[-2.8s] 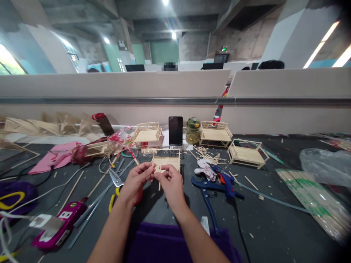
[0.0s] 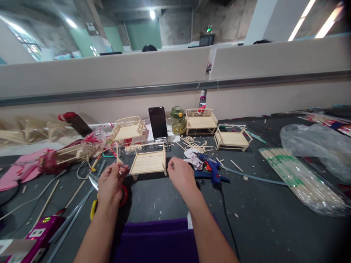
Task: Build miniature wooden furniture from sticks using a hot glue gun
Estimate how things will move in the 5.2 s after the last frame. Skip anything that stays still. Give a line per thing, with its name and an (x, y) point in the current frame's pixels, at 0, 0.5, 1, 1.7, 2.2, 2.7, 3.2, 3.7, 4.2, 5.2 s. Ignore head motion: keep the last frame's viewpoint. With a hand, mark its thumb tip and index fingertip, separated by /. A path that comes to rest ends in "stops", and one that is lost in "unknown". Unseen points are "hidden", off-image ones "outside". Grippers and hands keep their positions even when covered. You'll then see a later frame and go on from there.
unfinished miniature stick bench: (149, 162) (150, 164) (150, 166) (150, 171) stops
long wooden stick: (117, 156) (124, 159) (122, 154) (126, 162) (123, 155) (130, 154) (133, 154) (133, 154) (134, 154) (127, 153)
short wooden stick: hidden hidden hidden hidden (166, 151) (154, 150) (156, 150) (155, 150) (156, 150) (166, 142)
left hand: (121, 162)/(121, 166) (125, 164)/(125, 166) (124, 159)/(127, 165) (125, 165)/(128, 168) (118, 163)/(124, 165) (122, 164)/(128, 165) (124, 164)/(130, 164) (124, 164)/(130, 165) (125, 165)/(132, 165) (118, 165)/(125, 165)
right hand: (173, 167)/(169, 170) (159, 189)/(157, 188) (157, 192)/(153, 188) (165, 175)/(164, 176) (163, 147)/(164, 149) (160, 149)/(161, 151) (162, 149)/(163, 151) (161, 149)/(163, 151) (160, 149)/(163, 152) (161, 135)/(164, 137)

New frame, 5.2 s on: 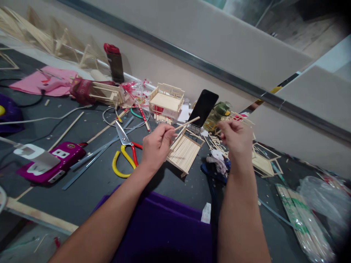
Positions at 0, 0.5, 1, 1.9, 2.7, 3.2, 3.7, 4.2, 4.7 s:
long wooden stick: (187, 123) (157, 116) (178, 121) (186, 137) (188, 135) (171, 112) (163, 114) (216, 161) (248, 165)
short wooden stick: (218, 132) (219, 143) (196, 133) (196, 133) (202, 133) hidden hidden hidden hidden
left hand: (174, 131)/(175, 134) (162, 122)/(160, 126) (173, 130)/(171, 132) (179, 139)/(178, 139) (179, 137)/(177, 138) (171, 126)/(167, 117) (166, 126)/(163, 124) (209, 173)/(212, 170) (216, 188)/(217, 184)
right hand: (219, 123)/(217, 127) (226, 139)/(221, 143) (203, 137)/(201, 138) (204, 137)/(201, 138) (211, 133)/(207, 135) (212, 152)/(209, 159) (192, 158)/(188, 165) (218, 165)/(212, 161) (248, 159)/(246, 169)

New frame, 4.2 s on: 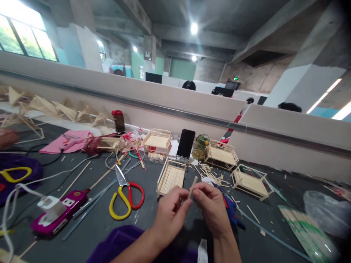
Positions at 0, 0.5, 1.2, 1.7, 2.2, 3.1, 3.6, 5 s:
long wooden stick: (192, 188) (216, 187) (225, 189) (217, 185) (211, 189) (199, 196) (191, 207) (145, 190)
short wooden stick: hidden hidden hidden (198, 212) (197, 215) (185, 206) (182, 208) (181, 196)
left hand: (188, 199)/(191, 197) (199, 215)/(202, 211) (203, 225)/(206, 222) (202, 214)/(207, 218) (196, 215)/(200, 217) (188, 208)/(190, 211) (183, 206)/(182, 212) (157, 188)/(155, 189)
right hand: (193, 190)/(191, 189) (214, 182)/(216, 191) (227, 184)/(225, 188) (214, 178)/(208, 188) unknown

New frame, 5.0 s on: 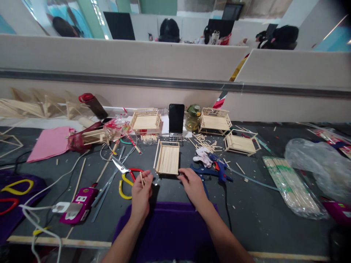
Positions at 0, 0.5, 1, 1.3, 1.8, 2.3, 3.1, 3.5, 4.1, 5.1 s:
long wooden stick: (142, 179) (149, 173) (150, 174) (151, 174) (153, 176) (153, 175) (153, 175) (153, 176) (153, 176) hidden
short wooden stick: (177, 174) (169, 174) (169, 173) (170, 173) (169, 173) (169, 173) (170, 173) (170, 172) (170, 172) hidden
left hand: (153, 176)/(152, 174) (159, 173)/(158, 171) (160, 173)/(158, 174) (161, 174)/(160, 174) (162, 174)/(164, 173) (161, 173)/(163, 176) (161, 174)/(162, 177) (161, 173)/(163, 174) (161, 174)/(163, 175) (177, 194)/(177, 188)
right hand: (181, 176)/(177, 173) (179, 174)/(176, 173) (179, 173)/(176, 172) (179, 172)/(176, 170) (178, 171)/(174, 173) (178, 171)/(174, 173) (178, 172)/(176, 171) (176, 171)/(176, 164) (176, 171)/(176, 164) (183, 174)/(180, 174)

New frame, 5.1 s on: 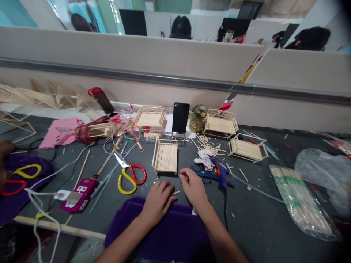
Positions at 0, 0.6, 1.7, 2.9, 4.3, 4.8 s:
unfinished miniature stick bench: (166, 156) (161, 155) (156, 155) (156, 157) (155, 161) (153, 158)
left hand: (174, 194)/(175, 188) (151, 169)/(146, 164) (156, 165)/(155, 160) (154, 169)/(153, 168) (153, 177)/(151, 175) (153, 178)/(151, 174)
right hand: (182, 175)/(178, 174) (169, 174)/(166, 170) (161, 166)/(164, 163) (160, 171)/(163, 166) (154, 176)/(156, 176) (148, 172)/(148, 176)

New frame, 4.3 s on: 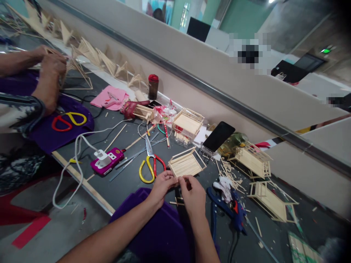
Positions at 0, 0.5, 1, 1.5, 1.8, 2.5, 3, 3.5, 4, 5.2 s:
left hand: (180, 179)/(176, 175) (180, 180)/(177, 175) (178, 180)/(176, 176) (178, 180)/(176, 176) (177, 182)/(176, 174) (181, 181)/(181, 182) (182, 179)/(181, 179) (184, 180)/(182, 181) stops
right hand: (181, 178)/(180, 179) (175, 171)/(173, 175) (175, 171)/(172, 175) (175, 171)/(173, 175) (176, 172)/(173, 176) (184, 186)/(186, 183) (184, 187)/(190, 177) (184, 186)/(188, 178) (190, 186)/(188, 181) (191, 184)/(188, 177)

